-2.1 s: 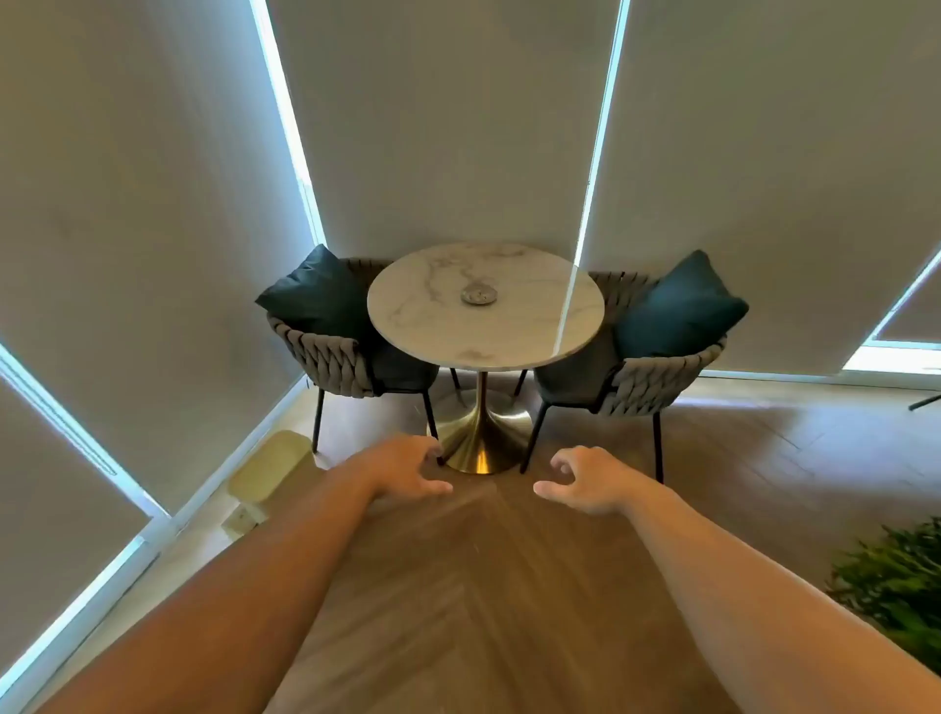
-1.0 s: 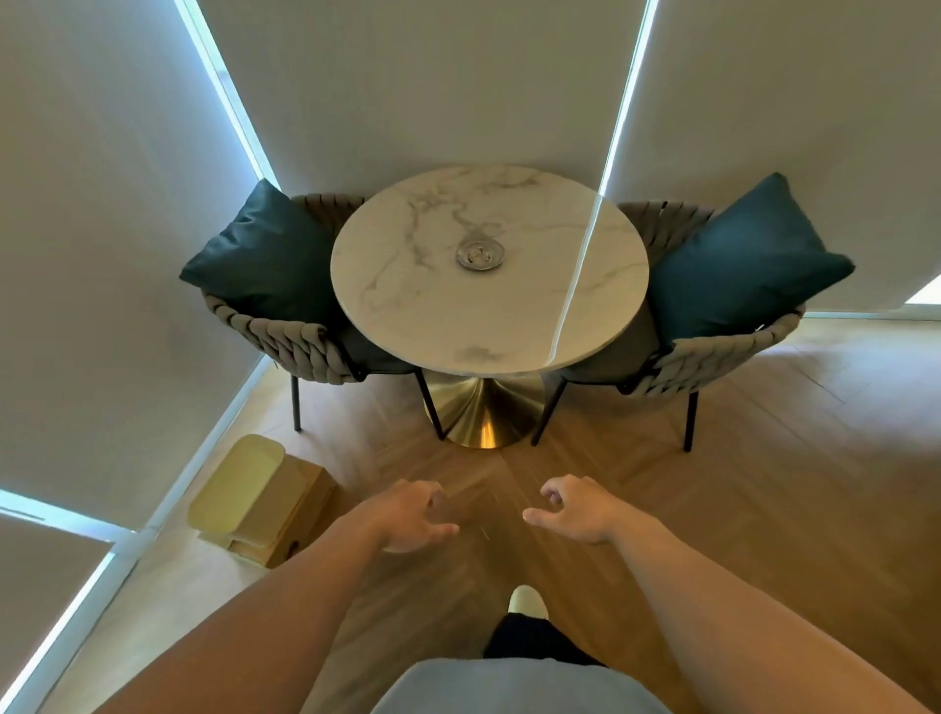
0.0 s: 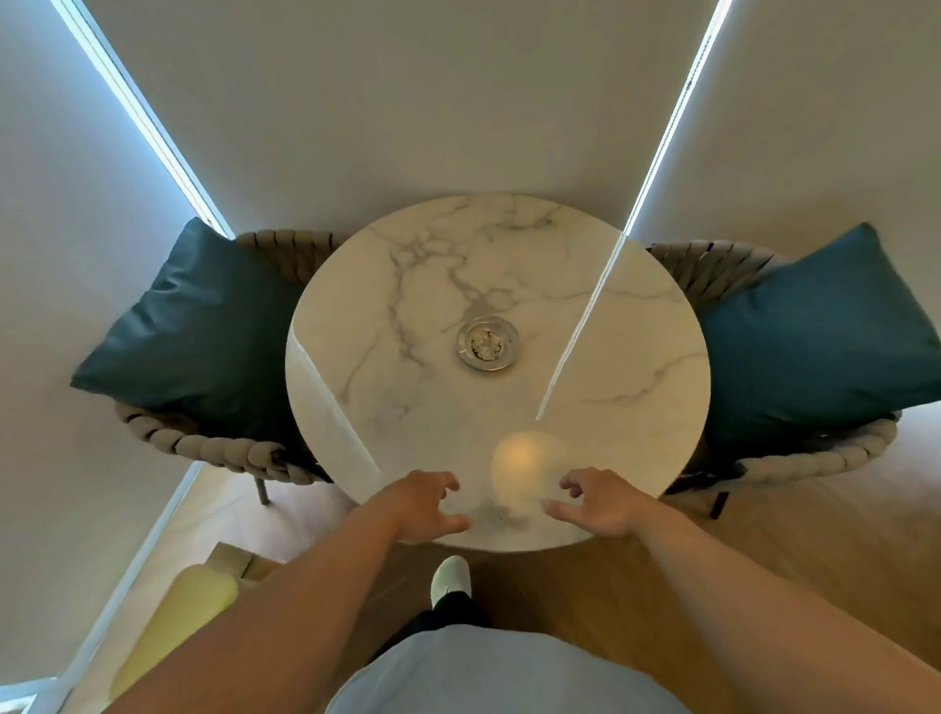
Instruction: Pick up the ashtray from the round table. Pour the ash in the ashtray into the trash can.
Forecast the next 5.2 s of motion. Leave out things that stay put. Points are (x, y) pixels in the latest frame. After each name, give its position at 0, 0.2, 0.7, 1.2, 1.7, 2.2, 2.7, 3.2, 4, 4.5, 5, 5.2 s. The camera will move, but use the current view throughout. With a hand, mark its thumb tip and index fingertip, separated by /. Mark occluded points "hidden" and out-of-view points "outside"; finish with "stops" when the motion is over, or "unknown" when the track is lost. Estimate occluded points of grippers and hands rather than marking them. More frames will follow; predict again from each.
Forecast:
round metal ashtray: (488, 343) (488, 343) (488, 343) (488, 343) (487, 343) (486, 342) (489, 341) (486, 366) (492, 419) (495, 420) (473, 442) (432, 467)
left hand: (473, 519)/(460, 485) (456, 462)/(445, 436) (470, 376)/(448, 336) (481, 376)/(462, 327) (485, 369)/(462, 326) (483, 370)/(460, 328) (483, 377)/(458, 325) (482, 406)/(453, 349) (493, 462)/(459, 401) (496, 464)/(461, 406) (488, 489)/(435, 437) (455, 513)/(393, 464)
right hand: (542, 503)/(563, 483) (524, 451)/(546, 441) (512, 368)/(533, 334) (503, 375)/(514, 321) (498, 375)/(507, 324) (496, 374)/(506, 323) (501, 375)/(509, 316) (504, 406)/(508, 342) (515, 461)/(513, 391) (518, 461)/(512, 389) (508, 481)/(483, 404) (473, 501)/(437, 425)

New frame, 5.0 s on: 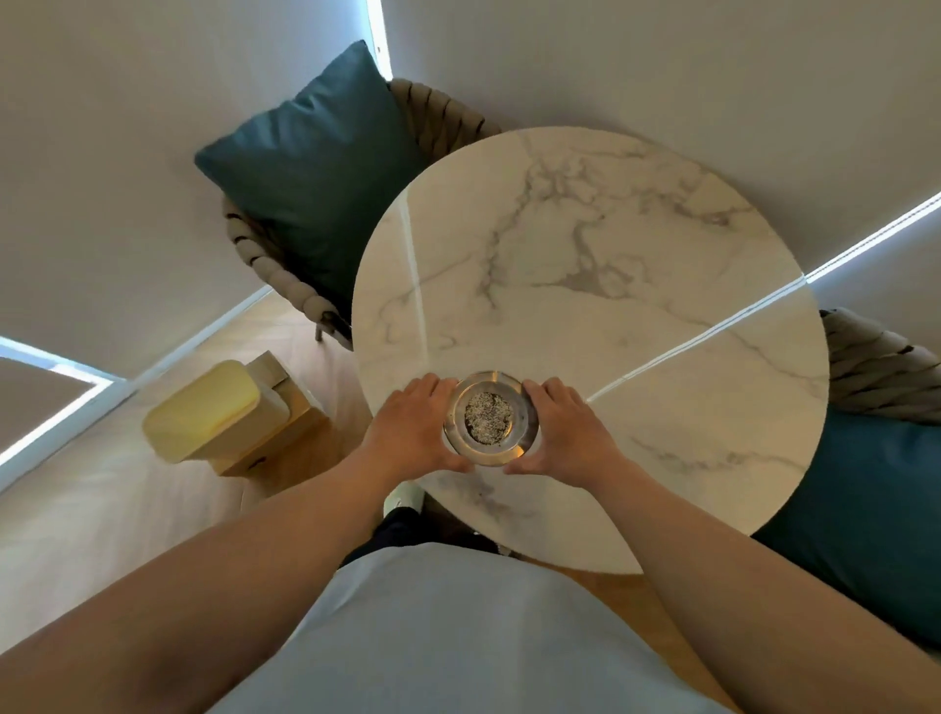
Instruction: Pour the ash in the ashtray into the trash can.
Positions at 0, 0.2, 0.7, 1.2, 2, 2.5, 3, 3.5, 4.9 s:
round metal ashtray: (490, 418) (437, 421) (248, 457) (134, 482) (102, 429) (114, 434) (174, 422) (201, 411) (196, 407)
left hand: (477, 471)/(458, 391) (434, 475)/(404, 396) (251, 516)/(208, 437) (137, 540)/(85, 471) (117, 467)/(58, 435) (123, 470)/(79, 435) (176, 454)/(141, 421) (189, 443)/(158, 405) (200, 442)/(152, 404)
right hand: (500, 476)/(522, 387) (456, 475)/(465, 383) (275, 505)/(272, 410) (170, 520)/(155, 430) (138, 454)/(115, 388) (140, 461)/(126, 403) (193, 394)/(187, 393) (216, 391)/(216, 390) (224, 400)/(214, 397)

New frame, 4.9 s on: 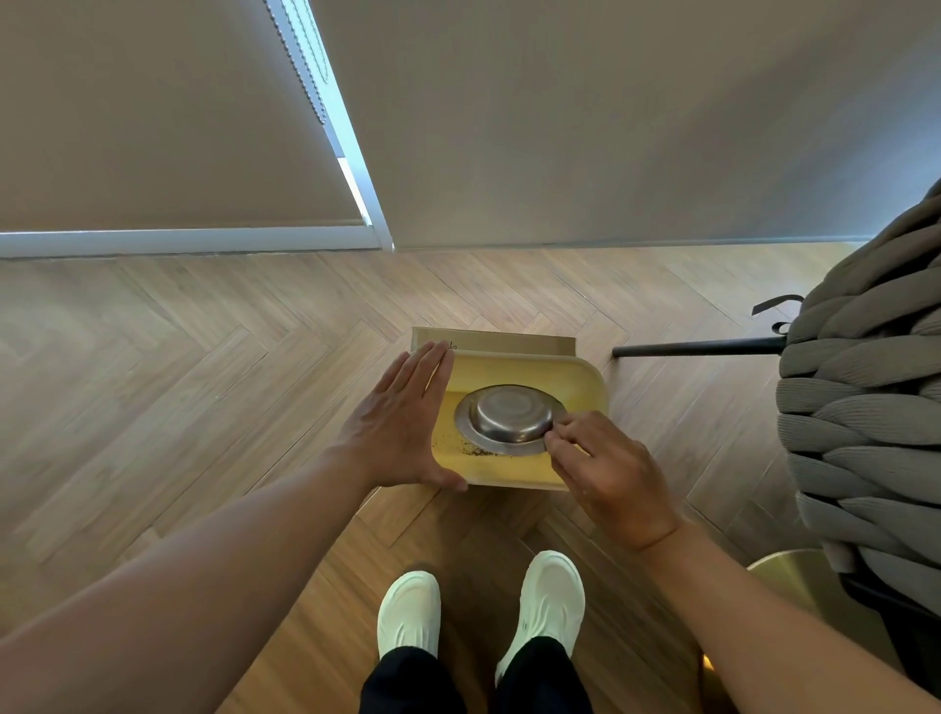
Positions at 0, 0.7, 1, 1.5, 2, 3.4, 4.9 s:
round metal ashtray: (510, 418) (513, 421) (512, 420) (516, 419) (528, 408) (514, 430) (522, 460)
left hand: (473, 486)/(448, 348) (476, 485)/(450, 350) (478, 485)/(450, 351) (474, 488)/(449, 349) (472, 489)/(454, 352) (500, 485)/(475, 377) (500, 581)/(458, 383)
right hand: (562, 448)/(556, 432) (561, 445)/(557, 434) (561, 444)/(556, 436) (562, 450)/(560, 439) (571, 427)/(569, 419) (562, 442)/(561, 428) (536, 584)/(592, 369)

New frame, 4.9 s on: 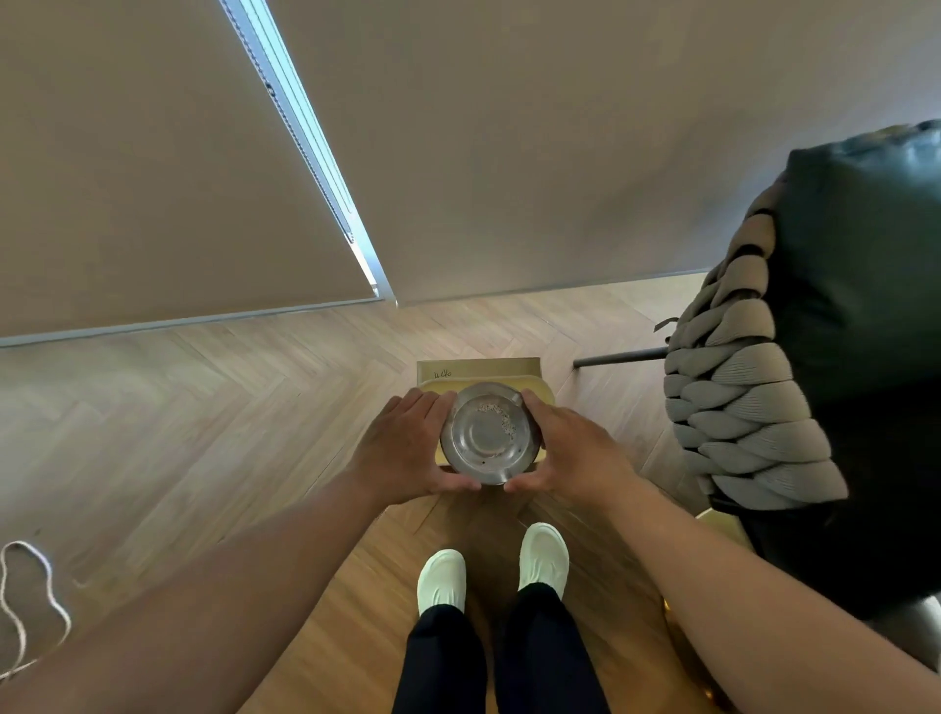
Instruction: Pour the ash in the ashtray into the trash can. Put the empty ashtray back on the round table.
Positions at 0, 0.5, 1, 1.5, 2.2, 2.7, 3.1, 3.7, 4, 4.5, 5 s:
round metal ashtray: (490, 433) (487, 464) (521, 679) outside outside outside outside outside outside outside outside
left hand: (483, 486)/(455, 399) (473, 577)/(427, 394) outside/(461, 552) outside outside unknown
right hand: (500, 488)/(522, 385) (502, 579)/(544, 390) outside/(602, 588) outside outside outside outside outside outside outside outside

